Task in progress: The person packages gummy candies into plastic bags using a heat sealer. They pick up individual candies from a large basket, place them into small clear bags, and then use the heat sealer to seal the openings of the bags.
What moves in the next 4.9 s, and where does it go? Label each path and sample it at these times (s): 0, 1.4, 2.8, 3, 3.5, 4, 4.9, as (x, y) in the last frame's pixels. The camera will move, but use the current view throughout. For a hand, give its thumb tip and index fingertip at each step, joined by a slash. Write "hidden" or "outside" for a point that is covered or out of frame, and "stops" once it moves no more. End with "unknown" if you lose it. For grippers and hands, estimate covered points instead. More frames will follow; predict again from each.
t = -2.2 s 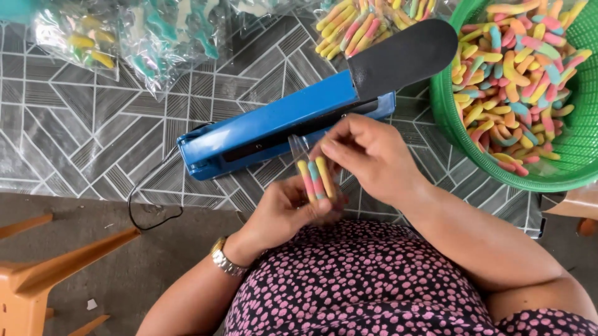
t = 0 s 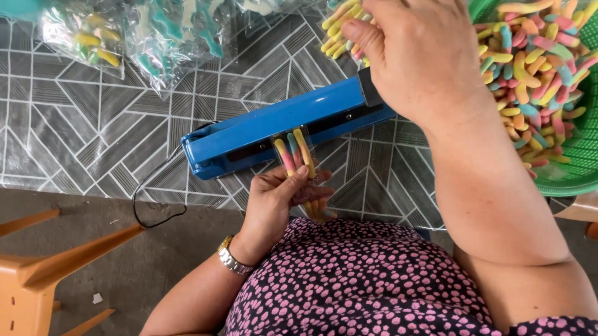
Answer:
left hand: (304, 171)/(318, 169) (313, 179)/(321, 173) (317, 176)/(326, 168) (316, 174)/(324, 166) (317, 172)/(321, 160) (308, 170)/(315, 161) (310, 167)/(307, 160)
right hand: (345, 26)/(365, 14) (343, 44)/(356, 37) (342, 52)/(353, 47) (343, 50)/(354, 45) (348, 41)/(351, 27) (348, 31)/(362, 27) (349, 148)/(332, 136)

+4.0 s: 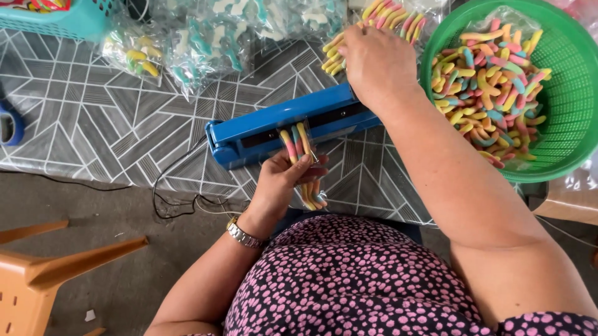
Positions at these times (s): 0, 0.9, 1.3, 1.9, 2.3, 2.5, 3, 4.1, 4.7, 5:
blue heat sealer with black handle: (299, 124) (301, 111) stops
small clear bag filled with gummy worms: (303, 163) (300, 159) (300, 162) (297, 151) (296, 153) (296, 159) (301, 169) (323, 186) (472, 84) (419, 12)
left hand: (307, 156)/(314, 151) (309, 152)/(307, 150) (309, 153)/(307, 151) (312, 154)/(307, 149) (316, 158)/(311, 151) (313, 156)/(309, 152) (310, 154)/(308, 153) (337, 165)/(337, 160) (376, 195)/(379, 177) (367, 192)/(370, 176)
right hand: (341, 46)/(353, 45) (341, 130)/(328, 120) (310, 142)/(293, 114) (331, 153)/(318, 136) (348, 172)/(344, 166) (342, 136)/(337, 126) (304, 116)/(304, 108) (343, 163)/(350, 129) (581, 5)/outside unknown

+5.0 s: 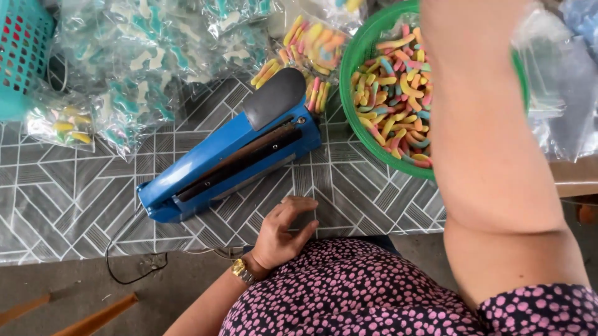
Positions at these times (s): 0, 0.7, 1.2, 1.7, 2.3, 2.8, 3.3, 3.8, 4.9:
long narrow clear plastic bag: hidden hidden hidden hidden hidden hidden hidden (574, 67) (316, 209)

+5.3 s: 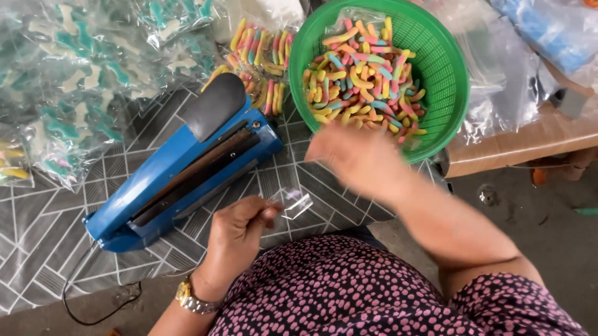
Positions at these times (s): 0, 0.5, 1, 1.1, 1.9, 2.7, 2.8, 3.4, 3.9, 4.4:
long narrow clear plastic bag: (292, 203) (282, 201) (292, 214) (294, 214) (299, 221) (291, 218) (292, 215) (288, 197) (289, 205) (292, 204)
small bunch of blue, orange and pink gummy worms: hidden hidden hidden (386, 66) (398, 69) (386, 93) (388, 92) (329, 144) (316, 166) (317, 174)
left hand: (273, 211)/(281, 211) (267, 206)/(274, 205) (278, 215)/(286, 211) (281, 216)/(288, 211) (284, 223)/(290, 219) (278, 219)/(285, 214) (276, 216)/(281, 210) (272, 195)/(283, 199) (281, 206)/(289, 201) (288, 213)/(297, 208)
right hand: (321, 138)/(319, 146) (399, 70)/(403, 68) (385, 75)/(384, 56) (380, 78)/(383, 58) (396, 82)/(404, 73) (395, 93)/(397, 87) (395, 91)/(398, 87) (347, 138)/(342, 120) (331, 158)/(322, 144) (329, 166)/(320, 154)

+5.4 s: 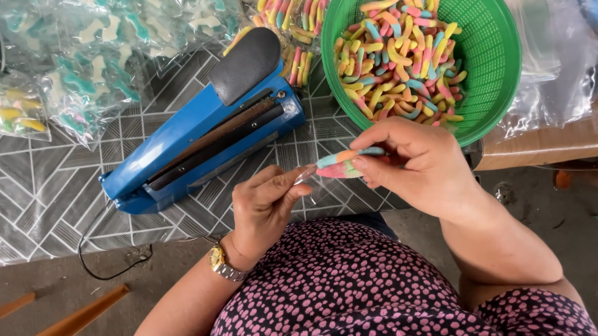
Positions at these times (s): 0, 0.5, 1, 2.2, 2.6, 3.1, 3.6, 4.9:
long narrow clear plastic bag: (308, 185) (307, 198) (308, 204) (325, 195) (323, 194) (354, 179) (353, 175) (422, 207)
small bunch of blue, orange and pink gummy worms: (343, 164) (329, 170) (328, 166) (332, 181) (338, 182) (346, 183) (333, 204) (346, 222)
left hand: (307, 193)/(308, 168) (325, 195)/(329, 172) (323, 183)/(332, 171) (339, 199)/(327, 146) (337, 195)/(323, 139) (331, 205)/(339, 182) (333, 217)/(338, 208) (320, 258)/(336, 251)
right hand: (357, 163)/(352, 148) (336, 170)/(329, 153) (335, 159)/(332, 142) (332, 163)/(342, 160) (328, 174)/(334, 178) (391, 173)/(378, 178) (368, 213)/(377, 147) (374, 195)/(377, 169)

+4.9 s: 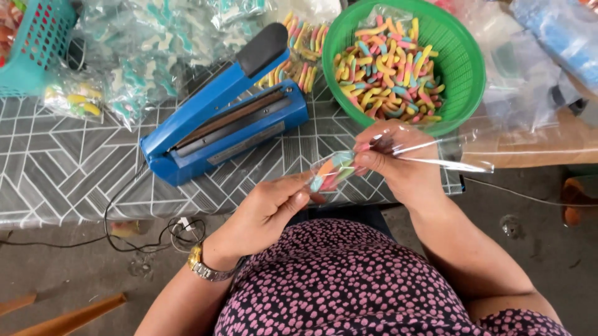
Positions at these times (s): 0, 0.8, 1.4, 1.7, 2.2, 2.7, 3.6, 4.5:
long narrow clear plastic bag: (392, 157) (332, 135) (316, 129) (301, 110) (317, 116) (309, 135) (311, 141) (278, 131)
small bunch of blue, orange and pink gummy worms: (333, 172) (286, 135) (285, 137) (282, 129) (281, 124) (283, 147) (290, 155) (277, 143)
left hand: (309, 191)/(323, 192) (263, 143)/(262, 146) (255, 144)/(250, 134) (266, 139)/(262, 125) (266, 134)/(271, 126) (277, 159)/(271, 142) (286, 170)/(281, 160) (282, 160)/(272, 149)
right hand: (357, 154)/(360, 136) (301, 142)/(307, 133) (309, 137)/(306, 129) (291, 129)/(294, 111) (282, 128)/(283, 119) (286, 148)/(283, 142) (302, 148)/(296, 147) (282, 154)/(281, 132)

